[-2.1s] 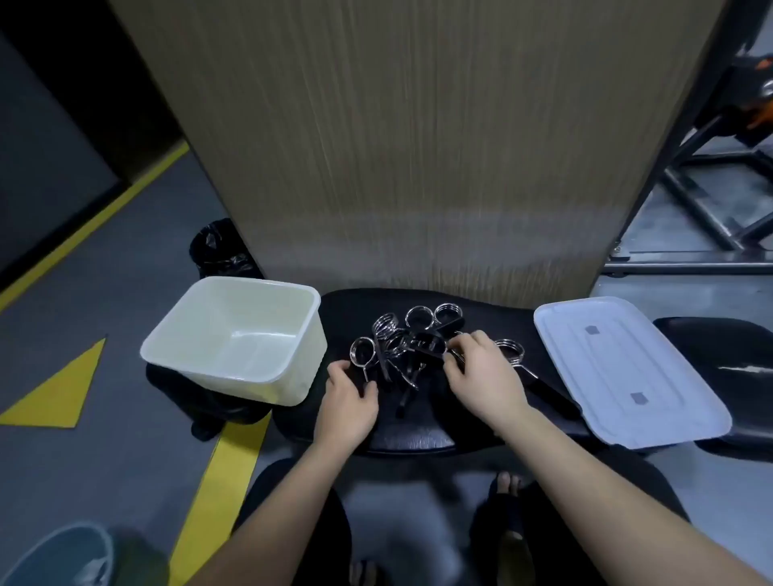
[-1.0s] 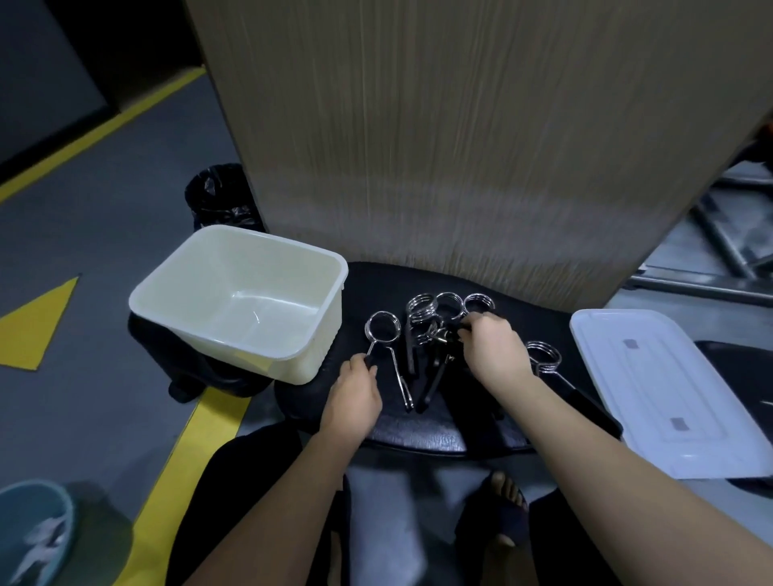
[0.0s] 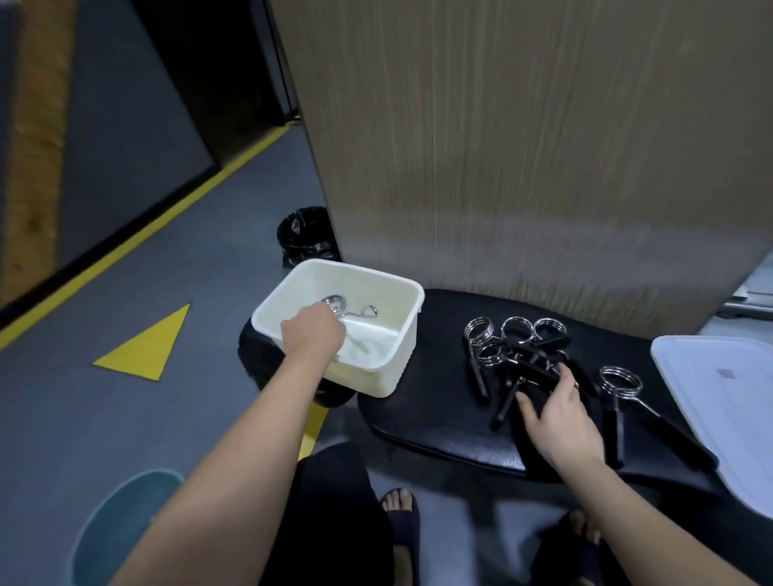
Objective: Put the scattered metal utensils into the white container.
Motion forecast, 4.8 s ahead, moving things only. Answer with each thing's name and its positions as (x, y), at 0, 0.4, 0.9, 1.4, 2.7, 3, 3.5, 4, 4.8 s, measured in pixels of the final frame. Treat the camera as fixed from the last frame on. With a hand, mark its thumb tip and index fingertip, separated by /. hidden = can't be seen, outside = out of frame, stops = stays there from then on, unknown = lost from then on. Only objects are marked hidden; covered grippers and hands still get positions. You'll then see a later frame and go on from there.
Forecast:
white plastic container: (345, 326) (345, 326) (345, 326) (356, 326) (392, 334) stops
metal spring collar with one black grip: (336, 309) (369, 326) (390, 339) (400, 344) (426, 369) (427, 366) (433, 343) stops
metal spring collar with black grips: (477, 336) (477, 336) (477, 336) (477, 336) (477, 336) (477, 336) (477, 336) (477, 336) (498, 349)
metal spring collar with black grips: (546, 365) (546, 365) (546, 365) (546, 365) (546, 365) (546, 365) (540, 369) (519, 357) (530, 368)
left hand: (322, 324)/(326, 326) (345, 337)/(342, 311) (361, 343)/(356, 347) (408, 371)/(390, 375) (376, 356)/(380, 353) (376, 368)/(369, 360) (404, 333)/(396, 329) (410, 381)/(400, 381) (504, 384)/(489, 389)
right hand: (522, 395)/(564, 369) (523, 397)/(564, 369) (527, 400)/(564, 374) (545, 378)/(555, 377) (545, 377)/(550, 380) (544, 377)/(551, 381) (539, 379)/(547, 378) (564, 372)/(563, 372) (570, 401)/(571, 396)

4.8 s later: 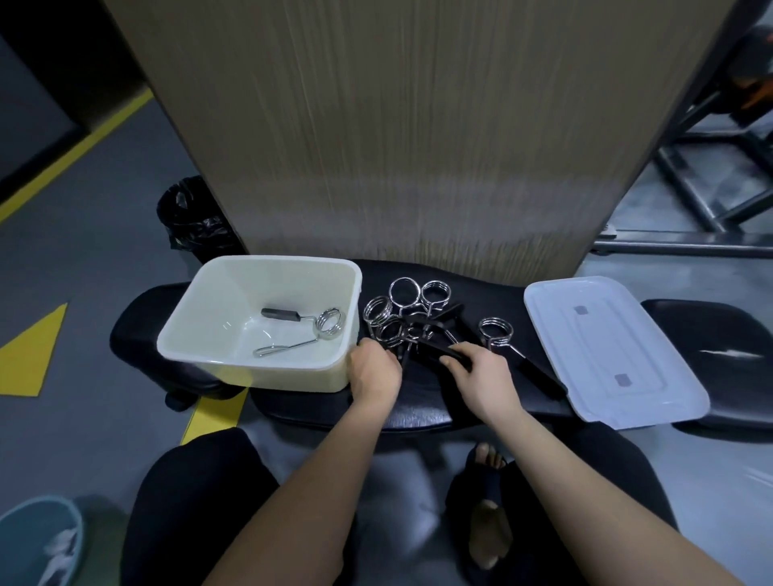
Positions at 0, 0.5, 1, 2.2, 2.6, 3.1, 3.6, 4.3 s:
metal spring collar with black grips: (378, 318) (410, 267) (254, 296) (292, 346) stops
metal spring collar with black grips: (419, 329) (419, 328) (415, 323) (398, 265) (317, 254) (280, 272) (296, 328) (284, 341)
left hand: (387, 351)/(375, 357) (372, 296)/(367, 281) (201, 288)/(213, 283) (303, 273)/(309, 289) (365, 276)/(371, 288) (266, 303)/(265, 312) (270, 349)/(263, 355) (257, 367)/(258, 361)
right hand: (444, 358)/(447, 352) (444, 361)/(454, 353) (416, 349)/(428, 344) (427, 310)/(424, 305) (378, 310)/(376, 314) (386, 336)/(410, 341) (396, 368)/(416, 356) (385, 362)/(413, 355)

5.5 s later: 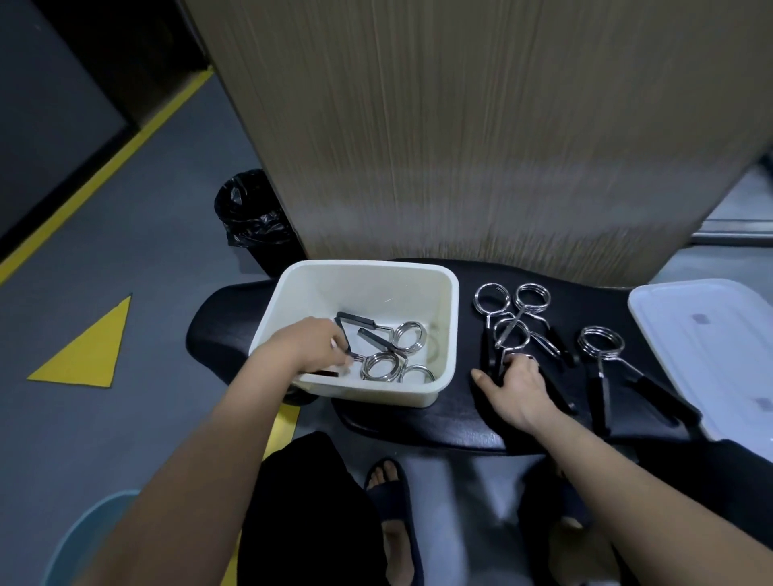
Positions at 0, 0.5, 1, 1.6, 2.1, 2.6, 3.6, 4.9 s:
metal spring collar with one black grip: (529, 306) (526, 308) (550, 265) (499, 267) (389, 317) (392, 323) (411, 331) hidden
metal spring collar with black grips: (512, 344) (512, 344) (512, 344) (512, 344) (512, 344) (512, 344) (512, 344) (557, 318)
left hand: (352, 358)/(344, 355) (477, 337)/(465, 306) (557, 309)/(579, 329) (444, 309)/(439, 324) (344, 330)/(339, 341) (352, 321)/(350, 336) (404, 327)/(393, 345) (560, 386)/(556, 391)
right hand: (475, 373)/(505, 367) (563, 352)/(571, 357) (623, 332)/(608, 332) (492, 372)/(513, 350) (472, 393)/(511, 360) (468, 395)/(508, 360) (469, 395)/(509, 360) (651, 394)/(623, 419)

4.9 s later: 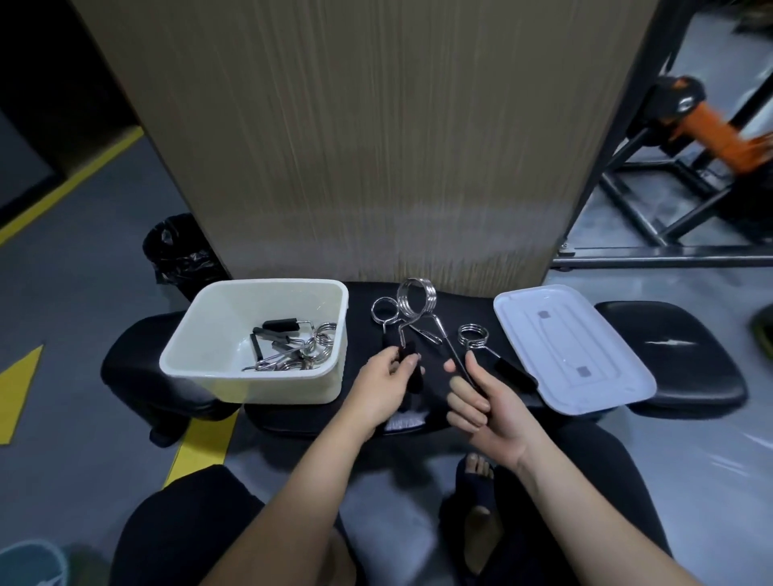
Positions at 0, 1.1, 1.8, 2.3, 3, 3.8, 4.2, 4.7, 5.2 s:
metal spring collar with black grips: (417, 311) (283, 292) (307, 345) (306, 355) (307, 357) hidden hidden hidden hidden
metal spring collar with one black grip: (386, 318) (386, 318) (386, 318) (386, 318) (382, 318) (446, 284) (449, 314) (418, 325) (406, 319)
left hand: (415, 360)/(416, 366) (229, 295)/(236, 288) (264, 328)/(275, 328) (275, 323)/(272, 328) (292, 328)/(285, 358) (410, 339)/(402, 326) (410, 336)/(410, 352) (375, 355)/(386, 364) (367, 355)/(374, 358)
right hand: (466, 353)/(446, 371) (378, 352)/(392, 353) (381, 350)/(393, 359) (382, 351)/(393, 362) (384, 349)/(396, 362) (474, 323)/(464, 336) (479, 331)/(469, 360) (457, 343)/(448, 374) (461, 373)/(471, 378)

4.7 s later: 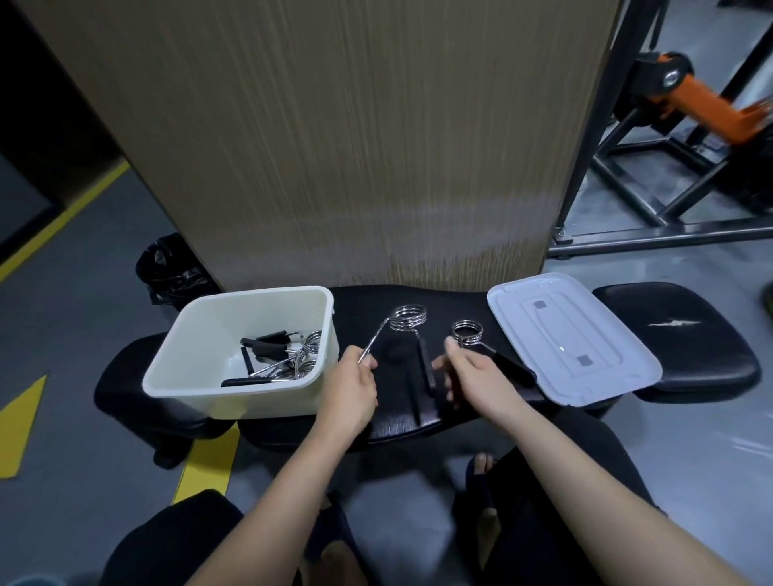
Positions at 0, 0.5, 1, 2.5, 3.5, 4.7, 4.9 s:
metal spring collar with one black grip: (406, 325) (393, 319) (327, 289) (303, 357) (305, 357) hidden hidden
metal spring collar with black grips: (469, 340) (466, 337) (410, 343) (405, 340) (405, 338) (301, 279) (248, 281)
left hand: (361, 359)/(372, 368) (351, 360)/(359, 362) (274, 323)/(280, 341) (257, 334)/(258, 341) (257, 327)/(268, 315) (248, 322)/(254, 320) (185, 312)/(194, 312)
right hand: (444, 341)/(437, 373) (454, 372)/(465, 376) (411, 389)/(412, 369) (412, 386)/(407, 375) (406, 381)/(406, 376) (382, 336)/(373, 361) (361, 368)/(393, 347)

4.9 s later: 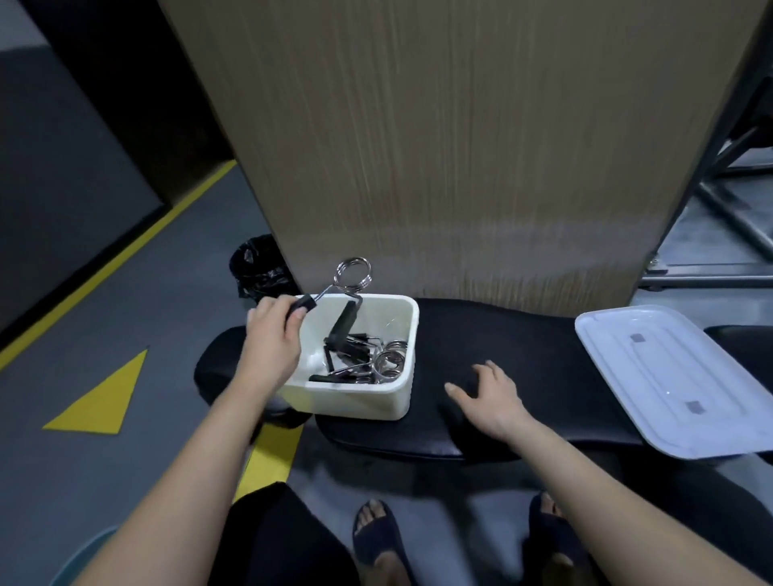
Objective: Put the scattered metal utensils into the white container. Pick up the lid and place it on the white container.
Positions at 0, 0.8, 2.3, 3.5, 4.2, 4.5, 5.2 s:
white plastic container: (344, 355) (344, 355) (344, 355) (344, 355) (347, 356) (397, 355) (505, 363)
white plastic lid: (676, 379) (676, 379) (676, 379) (676, 379) (674, 380) (659, 384) (633, 227)
metal spring collar with black grips: (348, 285) (388, 342) (384, 342) (378, 342) stops
left hand: (296, 309)/(301, 309) (344, 328)/(351, 325) (335, 355)/(331, 357) (370, 355)/(369, 340) (426, 390)/(401, 398) (481, 400)/(457, 403) (580, 363)/(558, 314)
right hand: (447, 381)/(477, 365) (413, 433)/(465, 377) (412, 433)/(466, 377) (414, 435)/(465, 378) (612, 415)/(634, 401) (636, 447)/(632, 431) (732, 297)/(722, 258)

